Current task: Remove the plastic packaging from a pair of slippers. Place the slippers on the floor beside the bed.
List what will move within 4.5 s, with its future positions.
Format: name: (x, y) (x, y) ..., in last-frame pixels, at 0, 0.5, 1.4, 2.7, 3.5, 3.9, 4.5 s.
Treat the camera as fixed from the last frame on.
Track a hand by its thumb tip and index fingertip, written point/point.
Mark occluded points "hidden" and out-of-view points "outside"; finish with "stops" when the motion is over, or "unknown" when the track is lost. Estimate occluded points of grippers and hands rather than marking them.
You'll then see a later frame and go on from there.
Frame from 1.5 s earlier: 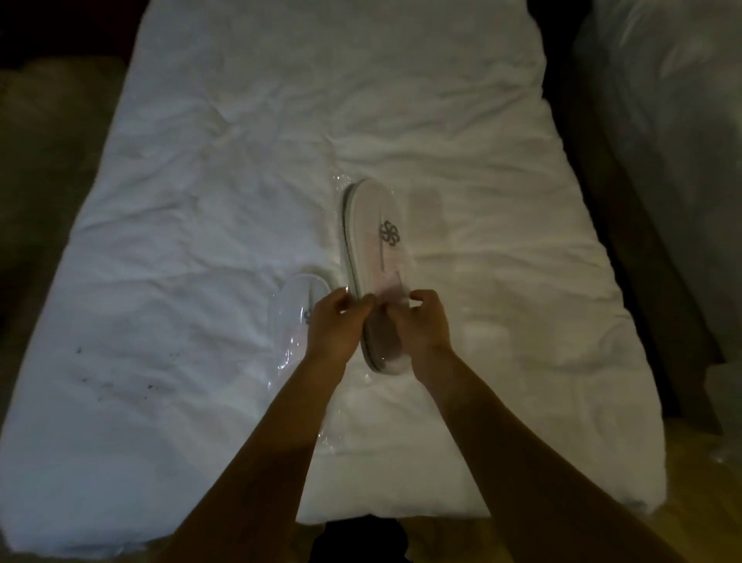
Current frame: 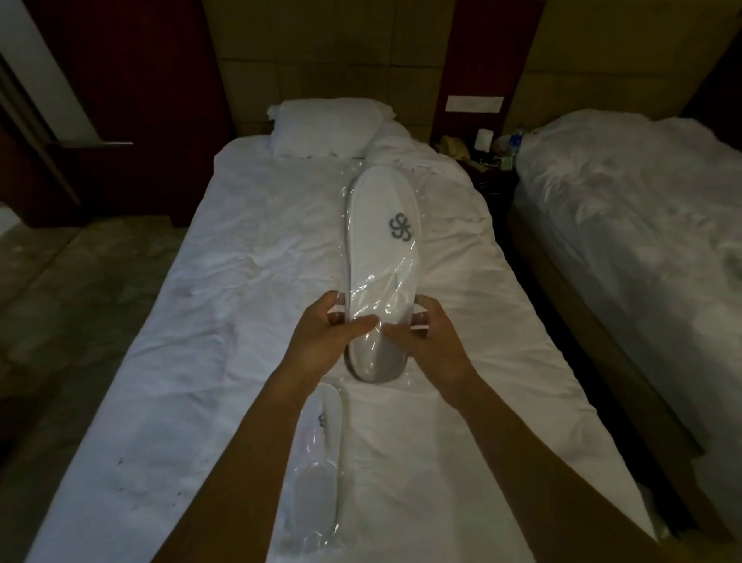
white slipper with flower logo: (383, 273) (376, 262) (360, 257) (394, 336) (446, 454) (497, 543) outside
clear plastic slipper wrapper: (383, 270) (374, 260) (360, 259) (393, 328) (417, 396) (432, 432) (387, 443)
left hand: (376, 321)/(363, 307) (373, 312)/(355, 303) (359, 293)/(349, 286) (389, 361)/(390, 363) (420, 406)/(415, 411) (431, 441)/(432, 445) (387, 464)/(393, 461)
right hand: (384, 326)/(401, 300) (362, 370)/(367, 340) (367, 399)/(366, 391) (399, 400)/(398, 397) (465, 509)/(468, 510) outside outside

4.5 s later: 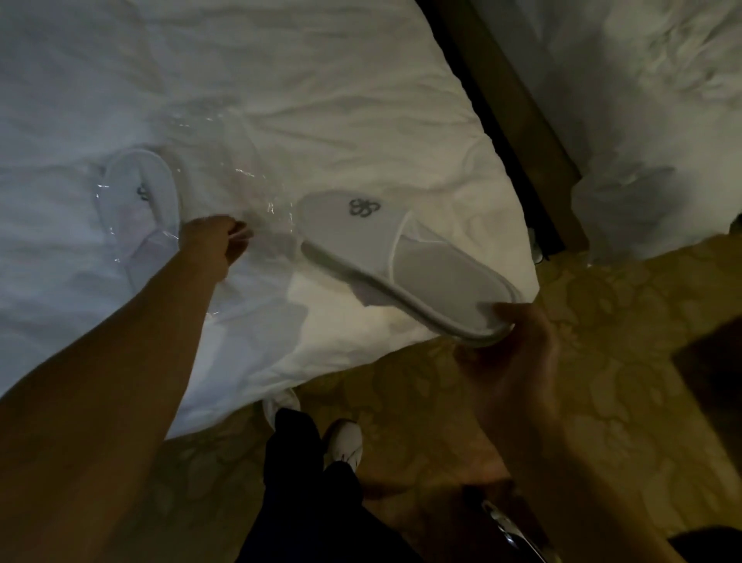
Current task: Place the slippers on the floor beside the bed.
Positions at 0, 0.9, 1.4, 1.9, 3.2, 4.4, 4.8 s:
white slipper with flower logo: (406, 261) (352, 150) (335, 114) (416, 122) (476, 193) (577, 164) (590, 123)
white slipper with flower logo: (369, 290) (296, 139) (288, 92) (341, 101) (385, 162) (550, 102) (572, 60)
clear plastic slipper wrapper: (232, 197) (244, 218) stops
left hand: (238, 221)/(246, 217) (329, 202)/(397, 221) (326, 166)/(372, 185) (367, 172)/(365, 193) (362, 236)/(343, 192) (536, 162)/(517, 148) (522, 117)/(506, 100)
right hand: (482, 309)/(474, 295) (392, 257)/(368, 240) (374, 230)/(391, 242) (405, 169)/(417, 177) (459, 229)/(485, 228) (571, 179)/(576, 195) (642, 99)/(663, 129)

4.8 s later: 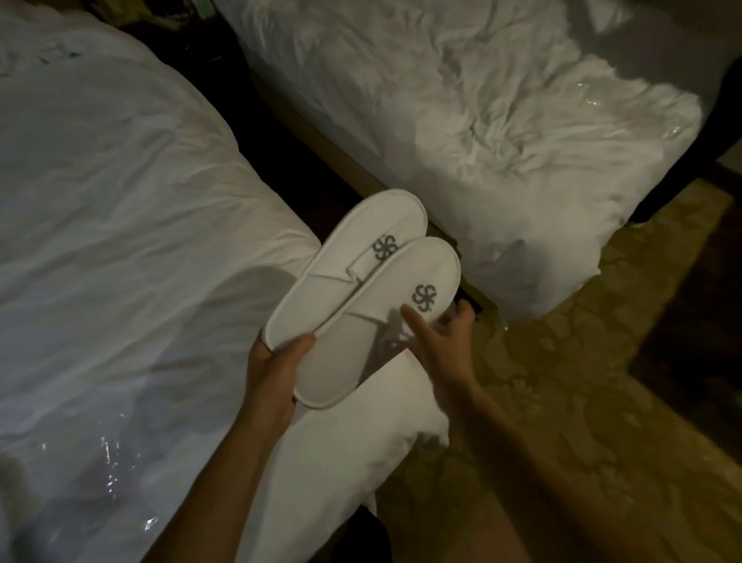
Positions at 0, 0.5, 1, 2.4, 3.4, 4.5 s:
white slipper with flower logo: (377, 322) (381, 323) (462, 320) (444, 280) (414, 343) (388, 365)
white slipper with flower logo: (342, 267) (382, 258) (457, 257) (469, 252) (433, 321) (409, 345)
left hand: (312, 339)/(299, 318) (330, 283)/(322, 265) (406, 264)/(395, 241) (474, 308)/(446, 303) (429, 357)/(410, 357) (395, 378)/(378, 376)
right hand: (401, 306)/(450, 294) (443, 260)/(464, 234) (522, 287)/(491, 276) (503, 281)/(491, 277) (456, 339)/(452, 332) (424, 365)/(423, 341)

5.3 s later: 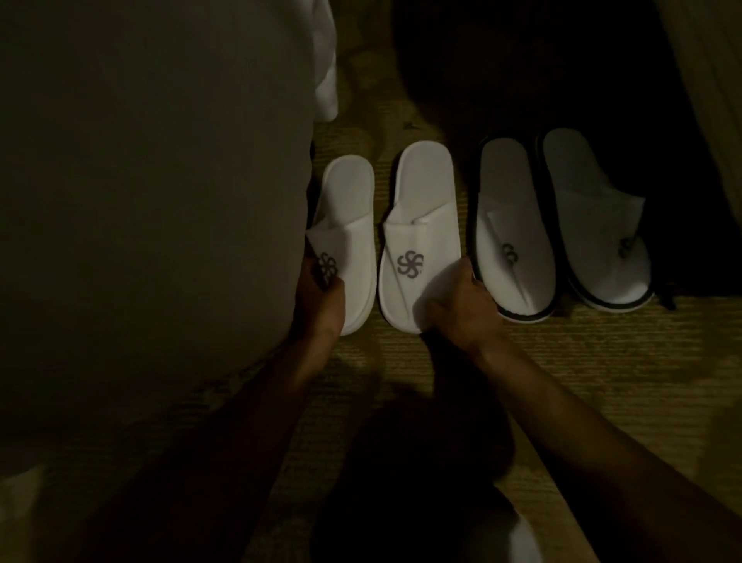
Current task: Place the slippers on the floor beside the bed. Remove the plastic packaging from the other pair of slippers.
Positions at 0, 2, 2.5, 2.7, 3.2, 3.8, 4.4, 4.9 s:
white slipper with flower logo: (344, 241) (342, 233) (342, 232) (343, 233) (343, 233) (344, 233) (333, 200) hidden
white slipper with flower logo: (420, 236) (409, 228) (405, 232) (403, 230) (404, 230) (401, 229) (392, 172) (392, 172)
left hand: (335, 273)/(319, 254) (328, 264)/(316, 259) (323, 254)/(309, 248) (325, 253)/(310, 247) (326, 253)/(314, 247) (326, 259)/(318, 258) (405, 212)/(405, 203) unknown
right hand: (427, 303)/(468, 260) (422, 291)/(457, 256) (398, 277)/(421, 234) (389, 280)/(420, 238) (386, 283)/(420, 238) (391, 279)/(418, 234) (421, 201)/(443, 193) unknown

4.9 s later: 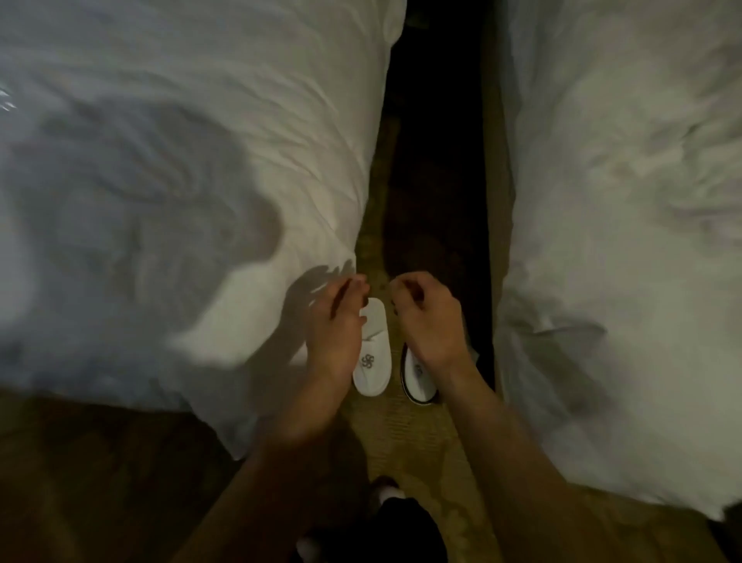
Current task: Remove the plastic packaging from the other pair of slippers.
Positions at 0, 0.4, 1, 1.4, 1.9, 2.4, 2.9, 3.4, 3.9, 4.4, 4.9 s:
left hand: (360, 280)/(369, 282) outside unknown
right hand: (397, 280)/(393, 278) outside unknown

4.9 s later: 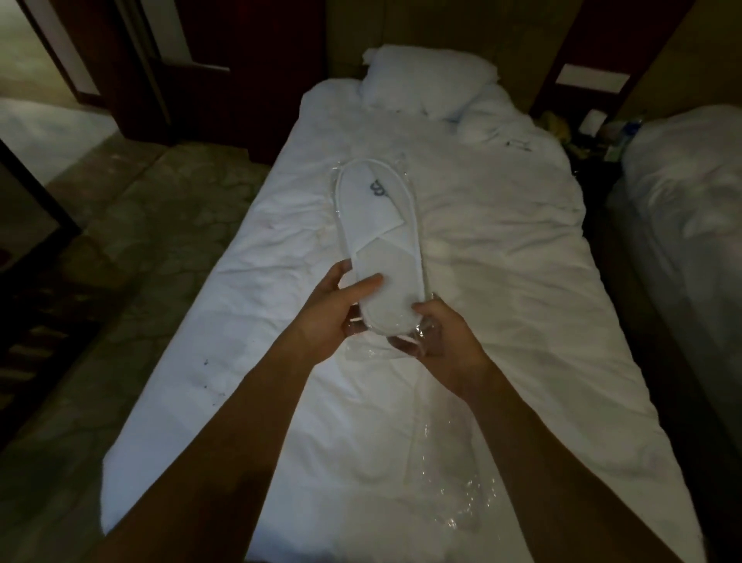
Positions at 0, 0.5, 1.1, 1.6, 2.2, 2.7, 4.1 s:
pair of white slippers: (381, 247) (358, 190) (355, 158) (344, 152) (337, 180) (343, 255) (500, 445)
clear plastic slipper wrapper: (381, 252) (357, 191) (356, 158) (345, 155) (334, 178) (334, 235) (375, 387)
left hand: (381, 279)/(374, 265) (364, 231)/(348, 210) (362, 209)/(345, 186) (350, 192)/(340, 171) (346, 224)/(330, 200) (345, 250)/(335, 245) (384, 412)/(375, 400)
right hand: (408, 307)/(397, 292) (402, 259)/(412, 237) (372, 300)/(365, 280) (361, 296)/(361, 303) (358, 261)/(390, 248) (359, 313)/(374, 305) (562, 530)/(562, 517)

